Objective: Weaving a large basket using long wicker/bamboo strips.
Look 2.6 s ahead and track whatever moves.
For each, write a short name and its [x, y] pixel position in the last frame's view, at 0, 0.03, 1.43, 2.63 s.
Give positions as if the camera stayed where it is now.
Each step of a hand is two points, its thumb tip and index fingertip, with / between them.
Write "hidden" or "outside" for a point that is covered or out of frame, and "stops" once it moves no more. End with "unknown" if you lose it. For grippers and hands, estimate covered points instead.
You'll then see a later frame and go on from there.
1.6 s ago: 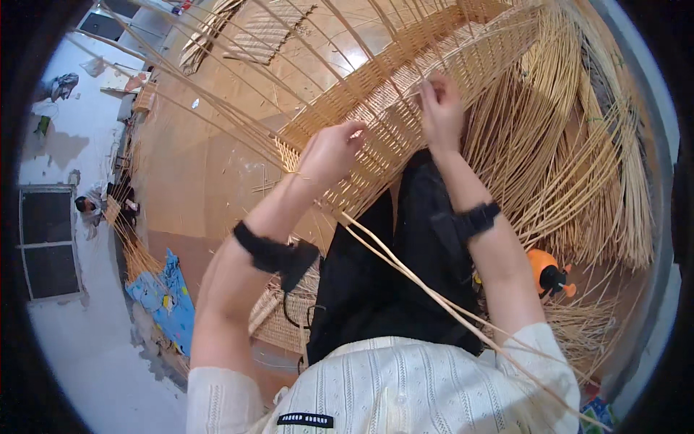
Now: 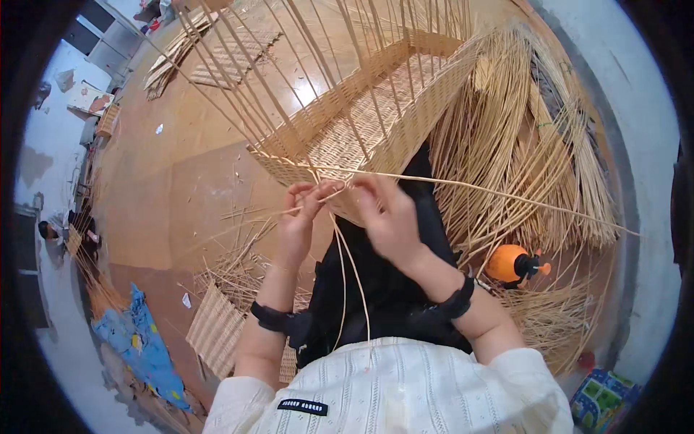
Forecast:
large woven wicker basket: [363, 117] [365, 119] [398, 119] [375, 123]
long wicker weaving strip: [493, 192] [493, 189] [479, 120] [455, 221]
left hand: [318, 198]/[312, 186] [313, 195]/[309, 184] [344, 166]/[341, 164] [304, 156]/[309, 148]
right hand: [356, 196]/[358, 186] [373, 186]/[371, 178] [364, 168]/[354, 149] [391, 156]/[386, 159]

